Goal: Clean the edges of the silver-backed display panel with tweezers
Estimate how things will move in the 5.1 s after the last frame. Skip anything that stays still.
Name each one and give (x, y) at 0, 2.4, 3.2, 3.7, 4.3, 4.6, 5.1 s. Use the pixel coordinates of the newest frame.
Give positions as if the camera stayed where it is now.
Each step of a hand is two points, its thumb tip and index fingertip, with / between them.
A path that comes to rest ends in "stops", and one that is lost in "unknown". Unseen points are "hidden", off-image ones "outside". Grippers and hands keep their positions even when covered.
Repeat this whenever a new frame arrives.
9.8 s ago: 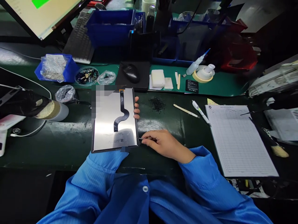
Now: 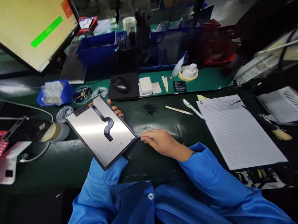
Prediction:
silver-backed display panel: (101, 131) (104, 136) (109, 137) (110, 140) stops
tweezers: (142, 137) (147, 127) (148, 128) (147, 131) (145, 131) stops
left hand: (102, 108)/(108, 101) (107, 115)/(117, 115) (109, 117)/(115, 117) (107, 121)/(113, 118) (106, 120)/(112, 119) stops
right hand: (142, 138)/(140, 140) (147, 128)/(143, 127) (149, 129)/(144, 130) (145, 133)/(146, 132) stops

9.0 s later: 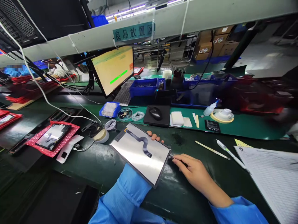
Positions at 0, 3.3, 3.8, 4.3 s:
right hand: (174, 159)/(170, 160) (137, 158)/(130, 146) unknown

